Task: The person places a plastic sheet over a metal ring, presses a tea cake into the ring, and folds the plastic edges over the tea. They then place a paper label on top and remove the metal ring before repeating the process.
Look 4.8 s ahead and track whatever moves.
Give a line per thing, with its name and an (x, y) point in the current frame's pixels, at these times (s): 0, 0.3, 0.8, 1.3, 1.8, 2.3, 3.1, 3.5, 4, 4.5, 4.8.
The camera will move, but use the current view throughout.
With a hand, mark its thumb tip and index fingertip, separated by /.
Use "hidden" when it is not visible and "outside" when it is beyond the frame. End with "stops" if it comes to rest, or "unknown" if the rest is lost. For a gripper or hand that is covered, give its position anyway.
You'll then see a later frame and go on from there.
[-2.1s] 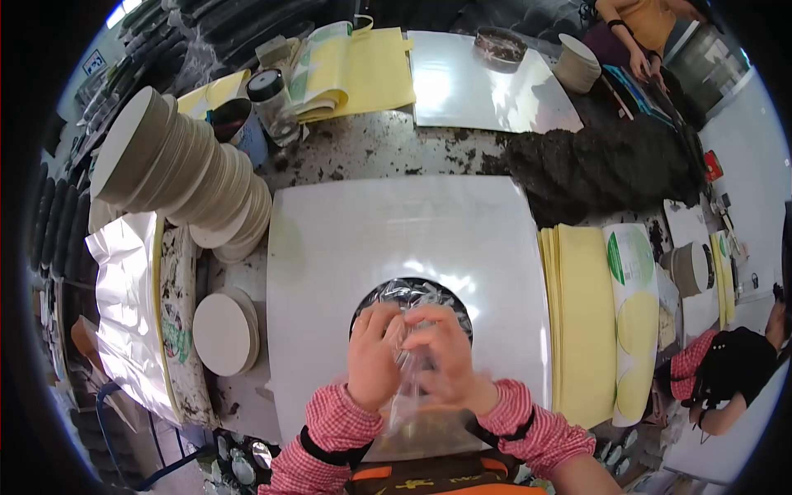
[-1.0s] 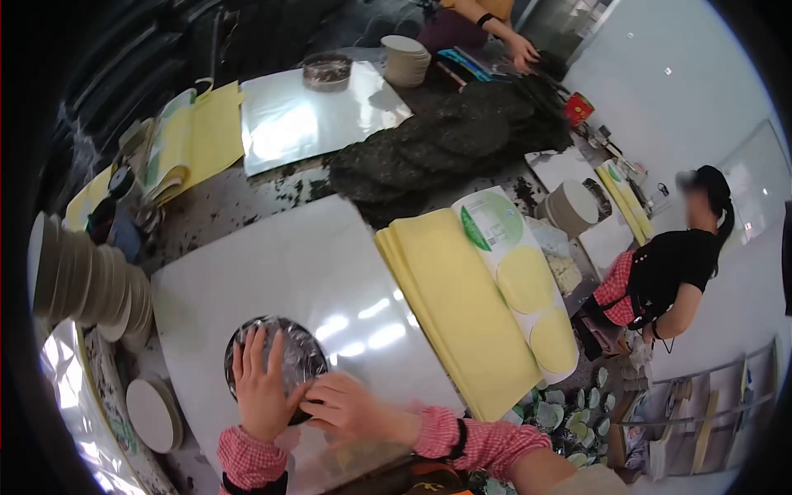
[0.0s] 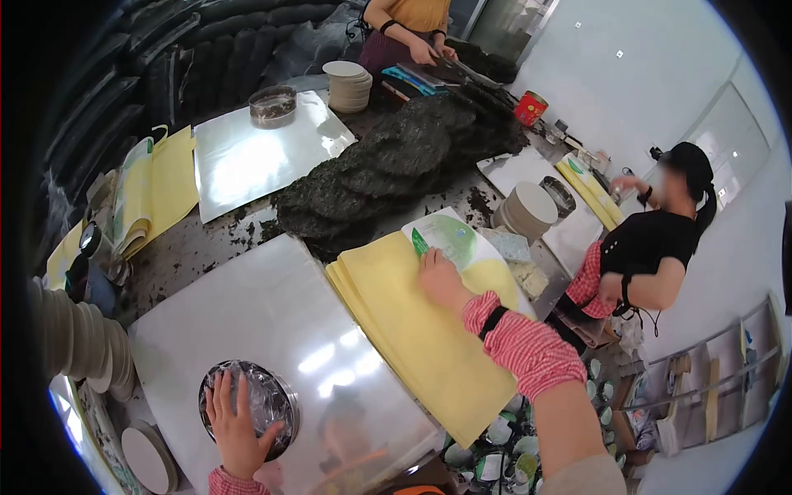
metal ring: (250, 411) (250, 411) (250, 411) (250, 411) (227, 438) (272, 435) (263, 434) stops
dark tea cake: (249, 411) (249, 411) (249, 411) (249, 411) (244, 420) outside hidden hidden hidden hidden hidden
clear plastic sheet: (256, 407) (253, 408) (223, 411) (223, 411) (236, 423) outside hidden hidden hidden hidden hidden
round green label: (443, 243) (429, 232) (235, 415) (231, 416) (228, 408) outside hidden hidden hidden hidden hidden
stack of yellow-backed label sheets: (427, 319) (427, 319) (427, 319) (427, 319) (427, 319) (427, 319) (432, 328) (423, 328) (444, 313) (491, 313) (481, 310)
left hand: (282, 424)/(239, 378) (280, 424)/(237, 379) (244, 413)/(248, 385) (200, 423)/(188, 388) (269, 436)/(243, 406) outside (429, 475)/(429, 461) (440, 457)/(442, 447) (404, 449)/(409, 435) (397, 458)/(398, 438) (231, 299)/(182, 213)
right hand: (429, 270)/(427, 255) (437, 243)/(437, 244) (277, 449)/(277, 431) (236, 440)/(208, 400) (255, 417)/(225, 403) (301, 403)/(296, 393) (509, 391)/(499, 383) (438, 432)/(448, 401) (513, 405)/(506, 397) (567, 335)/(557, 334) (544, 279)/(526, 281)

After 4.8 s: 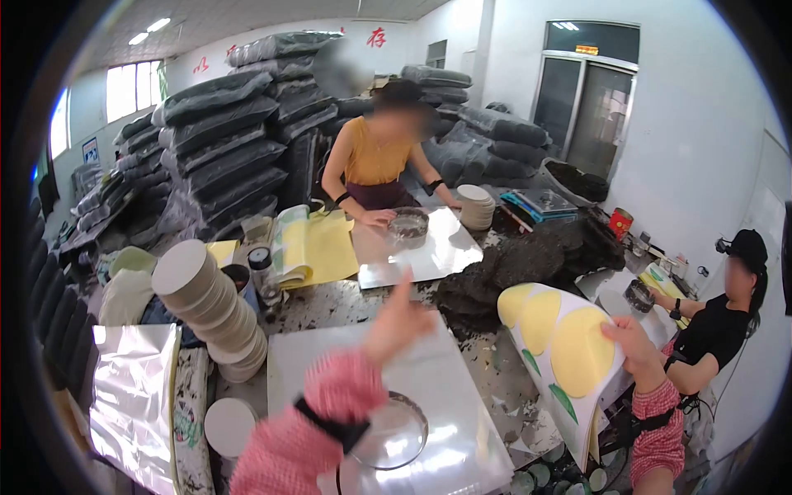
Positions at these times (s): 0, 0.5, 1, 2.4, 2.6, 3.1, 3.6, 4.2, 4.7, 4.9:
stack of yellow-backed label sheets: (563, 359) (564, 320) (526, 322) (506, 372) (497, 411) (503, 417) (503, 421) (545, 402) (548, 402) (565, 395)
silvery patterned slab: (570, 377) (570, 377) (570, 377) (570, 377) (570, 377) (560, 377) (544, 391) hidden hidden hidden
round green label: hidden hidden hidden hidden hidden hidden hidden (576, 452) (579, 450) (596, 439)
left hand: (429, 320)/(403, 269) (502, 445)/(491, 384) (437, 344)/(439, 334) (480, 410)/(481, 408) (469, 441)/(464, 432) (479, 443)/(479, 438) (500, 438)/(501, 427) (550, 428)/(552, 400) (528, 398)/(511, 363) (547, 393)/(535, 366)
right hand: (598, 332)/(589, 335) (646, 265)/(634, 249) (625, 313)/(646, 283) (547, 368)/(550, 357) (531, 399)/(540, 389) (552, 412)/(577, 375) (537, 424)/(559, 389) (608, 457)/(595, 453) (586, 461)/(582, 460) (603, 449)/(597, 451)

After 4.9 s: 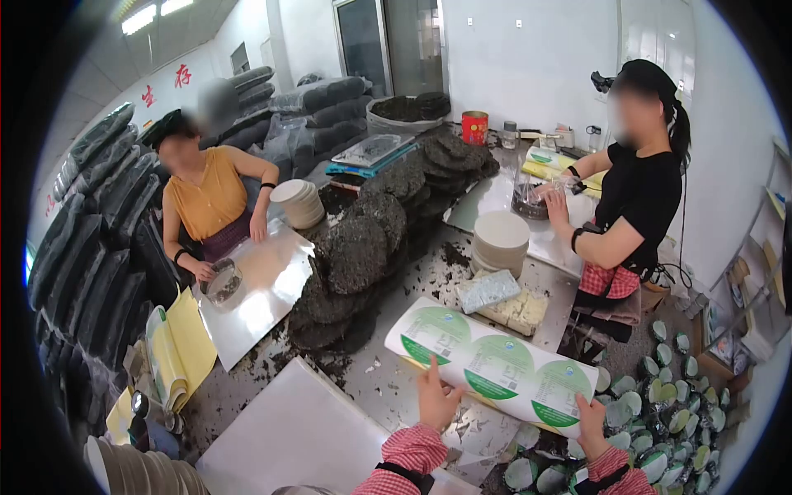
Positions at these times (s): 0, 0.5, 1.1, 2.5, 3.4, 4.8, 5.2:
stack of yellow-backed label sheets: (495, 366) (468, 374) stops
clear plastic sheet: hidden hidden outside (307, 482) stops
dark tea cake: hidden hidden hidden hidden (362, 232) outside outside
left hand: (466, 386)/(436, 359) (469, 427)/(461, 402) outside outside outside outside outside
right hand: (578, 395)/(573, 398) (593, 370)/(615, 350) outside outside (359, 239)/(371, 232) (291, 484)/(301, 473) (300, 487)/(298, 479)

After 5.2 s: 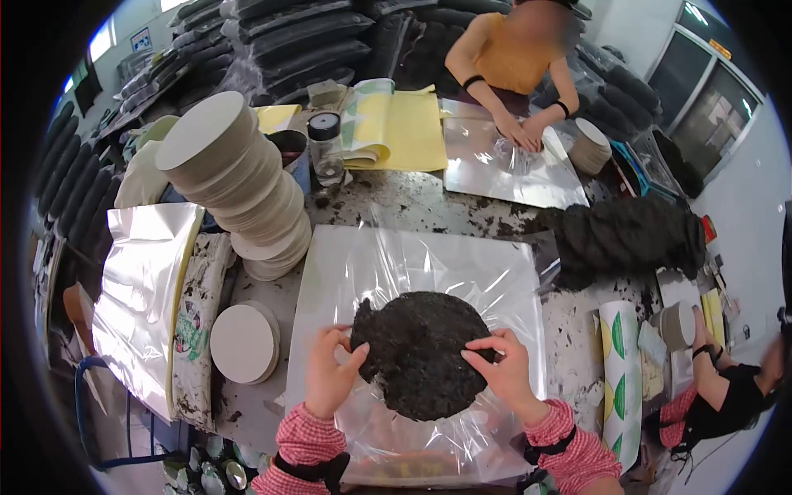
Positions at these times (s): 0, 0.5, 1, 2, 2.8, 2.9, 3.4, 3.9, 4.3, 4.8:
clear plastic sheet: (427, 353) (427, 353) (427, 353) (440, 343) (452, 350) (459, 354) (444, 345) (421, 356) (426, 366) (433, 375)
dark tea cake: (423, 354) (427, 357) (420, 357) (418, 355) (423, 374) stops
left hand: (368, 352)/(354, 344) (376, 346)/(363, 336) (377, 357)/(392, 333) (322, 394)/(327, 377) (424, 418)/(411, 402) (423, 406)/(411, 404) (427, 407)/(398, 363) (422, 382)/(400, 348) (439, 403)/(426, 353) (440, 401)/(432, 353)
right hand: (466, 355)/(470, 346) (463, 359)/(469, 353) (435, 395)/(440, 360) (414, 396)/(390, 358) (527, 385)/(544, 360) (519, 406)/(520, 386) (444, 384)/(450, 352) (457, 379)/(430, 353) (430, 384)/(435, 373) (554, 400)/(557, 394)

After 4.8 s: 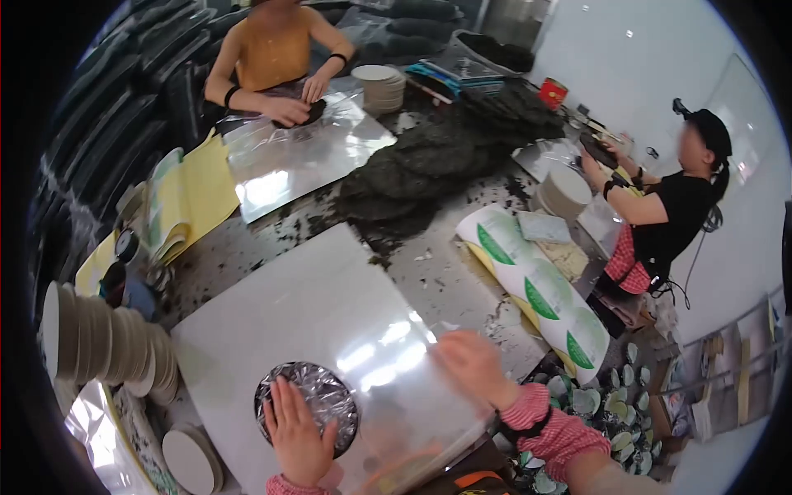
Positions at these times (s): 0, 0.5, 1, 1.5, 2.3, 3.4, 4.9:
metal ring: (307, 411) (307, 411) (307, 411) (307, 411) (307, 411) (336, 457) (300, 391)
clear plastic sheet: (312, 406) (319, 407) (319, 406) (307, 406) (299, 411) (270, 469) hidden
dark tea cake: (307, 411) (307, 411) (307, 411) (307, 411) (307, 411) (272, 467) hidden
round green label: (585, 343) (580, 327) (580, 328) (667, 304) (294, 413) (265, 474) hidden
left hand: (335, 424)/(294, 389) (330, 425)/(290, 386) (329, 425)/(289, 388) (337, 421)/(287, 386) (280, 430)/(254, 400) (237, 486)/(222, 469) outside
right hand: (450, 358)/(448, 351) (566, 351)/(570, 344) (571, 350)/(574, 344) (660, 309)/(659, 304) (293, 435)/(266, 397) (342, 411)/(327, 402) (339, 446)/(324, 426)

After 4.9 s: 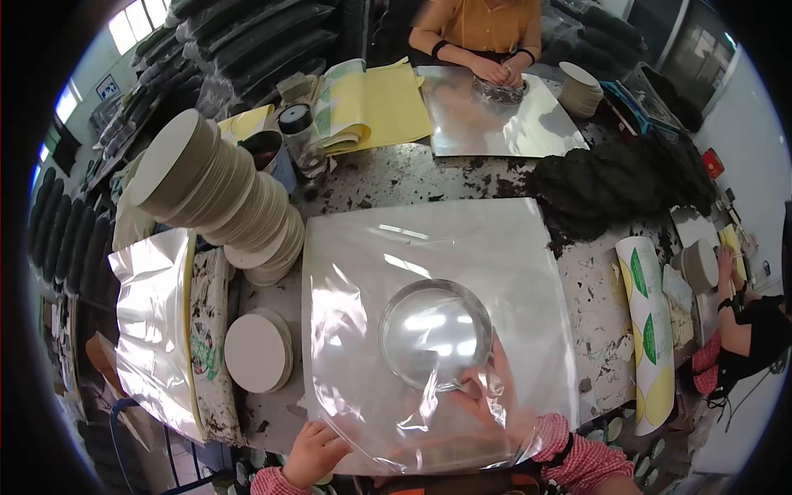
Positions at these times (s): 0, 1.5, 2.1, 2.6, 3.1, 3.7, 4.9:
metal ring: (437, 334) (418, 349) stops
clear plastic sheet: (427, 340) (443, 331) (443, 331) (443, 331) (443, 331) (443, 331) (445, 337)
cardboard disc: (256, 353) (431, 331) hidden hidden hidden hidden hidden
dark tea cake: hidden (560, 189) (436, 330) (435, 332) (436, 332) (436, 328) (426, 351)
left hand: (351, 452)/(347, 445) (454, 367)/(467, 322) (407, 336)/(389, 287) (405, 335)/(396, 297) (411, 357)/(412, 317) (433, 353)/(429, 341) (430, 422)/(415, 384)
right hand: (450, 402)/(453, 378) (593, 232)/(579, 214) (492, 368)/(460, 355) (443, 370)/(428, 322) (445, 353)/(433, 310) (456, 343)/(463, 332) (457, 367)/(459, 334)

